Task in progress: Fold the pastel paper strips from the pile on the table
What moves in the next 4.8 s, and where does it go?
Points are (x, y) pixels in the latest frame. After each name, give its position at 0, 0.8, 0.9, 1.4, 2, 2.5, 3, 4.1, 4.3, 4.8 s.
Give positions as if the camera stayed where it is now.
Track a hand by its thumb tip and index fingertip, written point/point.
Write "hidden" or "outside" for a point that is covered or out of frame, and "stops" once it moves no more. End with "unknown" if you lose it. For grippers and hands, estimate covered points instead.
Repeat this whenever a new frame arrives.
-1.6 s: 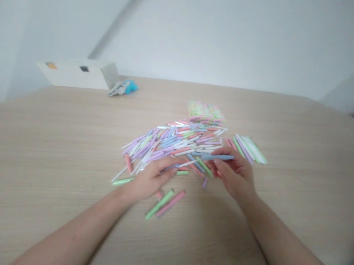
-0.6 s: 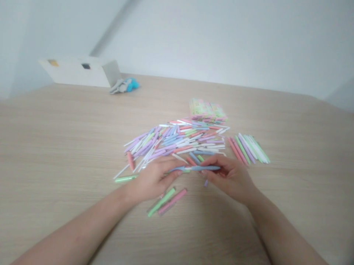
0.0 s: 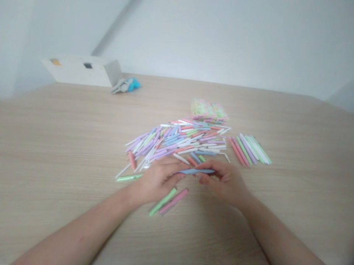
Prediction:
blue pen barrel: (197, 172) (195, 171) (194, 169) (192, 171) (192, 169) (191, 169) (190, 168) (191, 166) (189, 166) (188, 167)
left hand: (183, 175)/(198, 168) (182, 173)/(194, 168) (181, 171)/(193, 166) (181, 172)/(192, 166) (181, 172)/(192, 166) (180, 172)/(190, 165) (180, 170)/(190, 165) (177, 164)/(182, 165) (178, 165)/(183, 166) (179, 167)/(184, 165)
right hand: (198, 176)/(195, 171) (195, 175)/(193, 163) (199, 175)/(197, 165) (199, 166)/(201, 182) (199, 166)/(202, 181) (199, 170)/(197, 174) (198, 170)/(196, 174) (201, 169)/(197, 166) (200, 170)/(193, 166) (198, 172)/(193, 170)

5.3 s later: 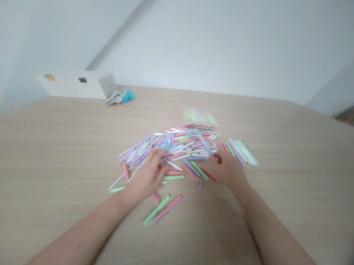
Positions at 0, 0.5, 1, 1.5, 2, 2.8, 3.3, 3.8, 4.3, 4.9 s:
blue pen barrel: (206, 144) (223, 153) (218, 152) stops
white pen barrel: hidden hidden hidden hidden (198, 152) (176, 175) (170, 172) (167, 170) (163, 166) (162, 165)
left hand: (165, 166)/(169, 153) (160, 165)/(169, 155) (160, 165)/(169, 155) (161, 166)/(171, 157) (162, 166)/(171, 159) (172, 170)/(176, 159) (166, 164)/(169, 155) (165, 162)/(166, 154) (159, 158)/(161, 151) (157, 156)/(159, 150)
right hand: (212, 156)/(212, 159) (226, 162)/(228, 162) (222, 157)/(221, 156) (204, 157)/(200, 157) (202, 153)/(201, 155) (180, 181)/(175, 181) (210, 157)/(206, 157) (218, 164)/(217, 166) (216, 157)/(214, 159) (199, 167)/(200, 169)

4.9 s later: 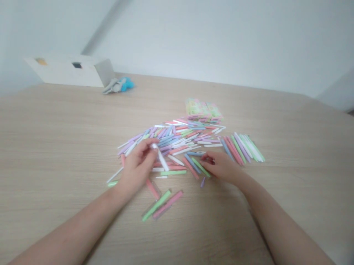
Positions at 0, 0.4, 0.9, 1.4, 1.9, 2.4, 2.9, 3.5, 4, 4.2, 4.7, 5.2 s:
white pen barrel: (162, 159) (162, 159) (163, 159) (163, 161) (164, 161) (164, 164) (174, 160) (165, 170) (161, 164) (162, 164) (162, 164) (163, 171)
small white pen clicker piece: hidden hidden hidden hidden hidden hidden (189, 169) (181, 171) (186, 167) (189, 165) (192, 163) (203, 158)
left hand: (157, 150)/(159, 142) (157, 151)/(160, 143) (157, 152)/(160, 143) (159, 152)/(161, 144) (159, 151)/(161, 144) (162, 152)/(163, 144) (168, 162)/(175, 154) (178, 173)/(183, 171) (172, 164)/(176, 164) (173, 165)/(176, 164) (173, 165)/(176, 164) (178, 174)/(184, 168)
right hand: (201, 162)/(202, 164) (207, 157)/(206, 157) (205, 173)/(203, 175) (219, 169)/(223, 172) (222, 171)/(226, 174) (223, 183)/(218, 183) (192, 181)/(190, 183) (183, 177)/(180, 173) (183, 171)/(180, 169) (185, 169)/(182, 166) (189, 166)/(186, 163) (200, 160)/(200, 156)

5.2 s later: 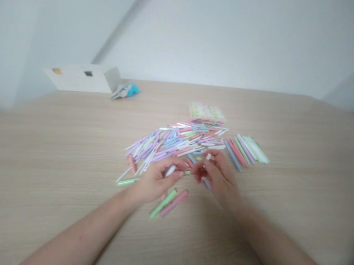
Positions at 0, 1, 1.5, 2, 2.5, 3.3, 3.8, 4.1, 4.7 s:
white pen barrel: (170, 171) (172, 173) (168, 169) (176, 172) (175, 170) (183, 162) (188, 163) (189, 164) (186, 162)
small white pen clicker piece: (208, 158) (191, 171) (186, 170) (194, 165) (193, 168) (198, 163) hidden hidden hidden
left hand: (185, 173)/(190, 168) (185, 175)/(189, 171) (183, 170)/(181, 166) (182, 174)/(190, 172) (172, 152)/(172, 159) (175, 158)/(175, 158) (182, 166)/(183, 173) (184, 169)/(182, 180) (184, 169)/(186, 178)
right hand: (205, 160)/(204, 157) (193, 172)/(190, 171) (192, 172)/(180, 167) (198, 165)/(194, 163) (197, 167)/(193, 167) (200, 163)/(197, 160) (201, 159)/(195, 158) (199, 160)/(192, 158) (206, 158)/(197, 150)

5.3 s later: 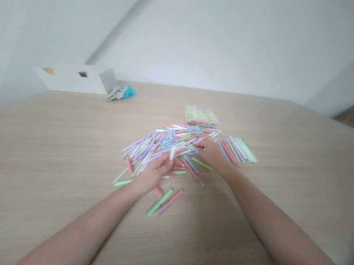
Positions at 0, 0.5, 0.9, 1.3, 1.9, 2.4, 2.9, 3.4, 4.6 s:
white pen barrel: (173, 155) (172, 154) (172, 154) (173, 154) (173, 155) (174, 155) (178, 160) (183, 168) (183, 168)
thin white pen refill: hidden hidden hidden hidden (204, 154) (206, 154) (194, 157) (201, 153) (190, 160)
left hand: (177, 161)/(179, 164) (177, 160)/(179, 163) (176, 160)/(179, 163) (176, 161)/(179, 164) (176, 163)/(179, 164) (176, 163)/(179, 165) (180, 169)/(185, 168) (183, 175)/(186, 178) (185, 176)/(187, 181)
right hand: (200, 148)/(195, 147) (194, 149)/(194, 151) (198, 152)/(198, 152) (201, 151)/(200, 153) (211, 151)/(210, 154) (216, 152)/(215, 156) (193, 156)/(190, 162) (201, 153)/(198, 156) (192, 156)/(193, 163)

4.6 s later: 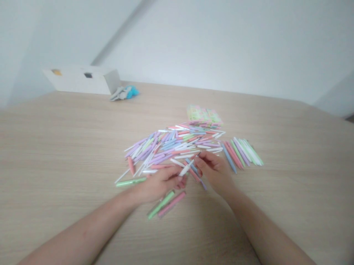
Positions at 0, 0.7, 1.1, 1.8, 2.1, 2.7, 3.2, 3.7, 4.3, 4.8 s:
white pen barrel: (185, 170) (181, 162) (181, 162) (181, 162) (182, 163) (183, 164) (184, 170) stops
thin white pen refill: (192, 162) (188, 151) (188, 151) (188, 152) (188, 152) (191, 153) (194, 160) (196, 164) stops
left hand: (187, 179)/(189, 183) (183, 170)/(185, 174) (182, 171)/(184, 173) (183, 172)/(183, 176) (181, 172)/(182, 176) (182, 173)/(183, 177) (184, 178)/(186, 182) (186, 181)/(190, 185) (186, 181)/(190, 185) (185, 180)/(188, 181)
right hand: (194, 158)/(194, 165) (207, 150)/(203, 151) (205, 152)/(203, 153) (204, 153)/(203, 153) (202, 154)/(202, 155) (203, 147)/(201, 149) (210, 149)/(208, 151) (213, 152)/(211, 151) (208, 157)/(205, 156) (207, 156)/(205, 159)

